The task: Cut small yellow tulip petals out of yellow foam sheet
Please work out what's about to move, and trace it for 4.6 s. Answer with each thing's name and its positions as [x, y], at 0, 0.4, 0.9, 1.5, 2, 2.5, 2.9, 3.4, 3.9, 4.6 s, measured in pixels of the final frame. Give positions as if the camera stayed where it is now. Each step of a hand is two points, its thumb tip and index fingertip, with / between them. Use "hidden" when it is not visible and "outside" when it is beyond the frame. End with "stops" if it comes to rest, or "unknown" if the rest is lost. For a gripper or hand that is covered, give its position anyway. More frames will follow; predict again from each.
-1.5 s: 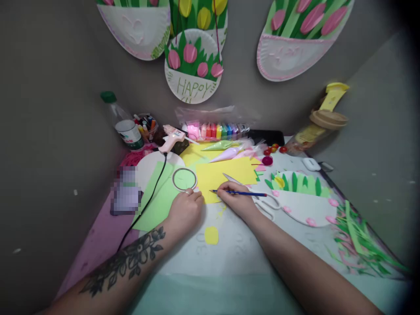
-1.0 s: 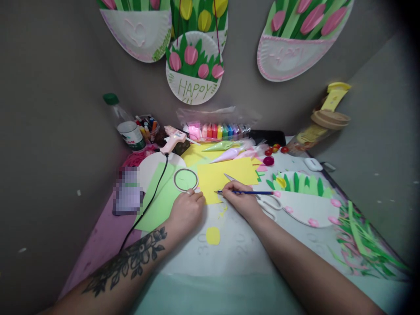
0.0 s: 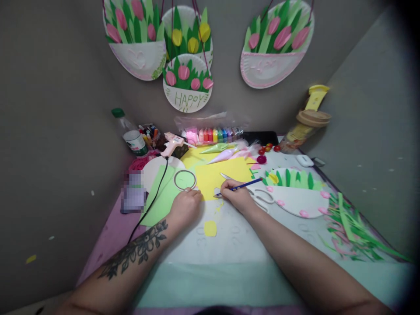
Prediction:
blue pencil: [239, 186] [245, 188] [281, 239] [261, 239] stops
white-handled scissors: [251, 192] [251, 192] [251, 192] [251, 192] [252, 195] [253, 198] [273, 198] [236, 198] stops
large yellow foam sheet: [222, 174] [222, 174] [208, 171] [215, 165] [221, 183] [201, 156] [202, 131] [211, 127] [226, 138] [233, 139]
left hand: [197, 201]/[202, 200] [200, 199]/[202, 188] [200, 185]/[204, 177] [190, 182]/[191, 169] [195, 195]/[202, 184] [194, 189]/[187, 170] [197, 170]/[184, 150] [207, 161]/[197, 141] [219, 173]/[213, 148] [219, 176]/[219, 151]
right hand: [223, 191]/[223, 193] [224, 185]/[225, 187] [249, 219]/[241, 217] [256, 201]/[247, 196] [253, 203]/[250, 193] [269, 211]/[264, 203] [253, 217]/[251, 208] [229, 217]/[229, 214] [234, 222]/[233, 216] [235, 222]/[235, 218]

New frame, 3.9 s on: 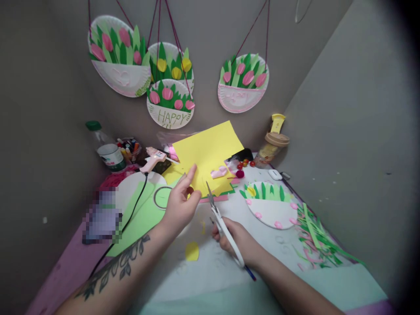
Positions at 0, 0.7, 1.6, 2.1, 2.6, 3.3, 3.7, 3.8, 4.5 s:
white-handled scissors: [219, 218] [217, 215] [217, 214] [225, 215] [224, 216] [226, 221] [227, 227] stops
large yellow foam sheet: [207, 156] [213, 156] [212, 154] [188, 149] [197, 169] [207, 183] [211, 190] stops
left hand: [200, 191]/[195, 166] [200, 193]/[200, 168] [200, 194]/[198, 169] [181, 175]/[179, 157] [199, 188]/[198, 169] [201, 202]/[209, 181] [195, 207]/[210, 189] stops
right hand: [216, 243]/[215, 236] [217, 243]/[217, 238] [218, 241]/[218, 239] [232, 240]/[226, 235] [236, 244]/[226, 237] [235, 247]/[231, 243] [242, 254]/[236, 250] [242, 254]/[236, 251] [236, 256]/[235, 253]

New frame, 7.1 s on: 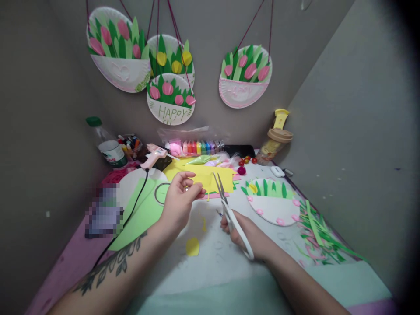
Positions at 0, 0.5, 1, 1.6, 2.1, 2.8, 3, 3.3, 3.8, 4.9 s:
small yellow foam petal: [203, 186] [211, 191] [212, 191] [212, 191] [210, 190] [208, 188] [207, 188] [207, 188] [207, 189] [206, 192]
left hand: [203, 183]/[194, 177] [214, 193]/[205, 185] [215, 193]/[205, 187] [214, 194]/[205, 186] [211, 193]/[203, 186] [208, 189]/[201, 183] [207, 187]/[200, 182] [206, 186]/[199, 180] [207, 187]/[199, 179] [208, 192]/[202, 182]
right hand: [226, 237]/[225, 228] [229, 234]/[223, 230] [237, 234]/[224, 231] [235, 234]/[224, 232] [232, 235]/[226, 233] [227, 238]/[226, 234] [230, 241]/[226, 235] [229, 242]/[228, 237] stops

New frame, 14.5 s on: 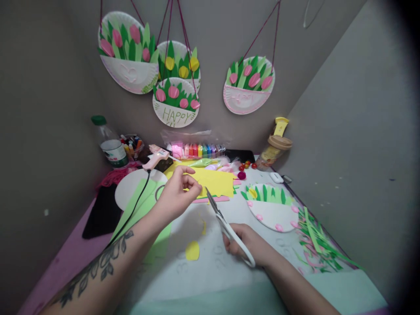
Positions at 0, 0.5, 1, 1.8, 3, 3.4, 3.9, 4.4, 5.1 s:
white-handled scissors: [223, 222] [222, 221] [223, 222] [222, 203] [222, 197] stops
small yellow foam petal: [201, 188] [201, 191] [201, 190] [207, 194] [233, 215] [235, 213] [232, 212] [231, 215] [231, 218]
left hand: [201, 185]/[194, 174] [206, 193]/[198, 177] [202, 189]/[195, 174] [208, 196]/[209, 189] [235, 221]/[231, 214] [230, 219]/[230, 215] [231, 218]/[228, 213] [231, 218]/[225, 218] [230, 220]/[223, 221]
right hand: [231, 250]/[230, 247] [226, 249]/[228, 246] [226, 248]/[228, 246] [226, 219]/[227, 218] [242, 215]/[238, 217] [241, 213]/[239, 214] [236, 215]/[236, 215] [235, 216]/[236, 218] [234, 218]/[238, 223]

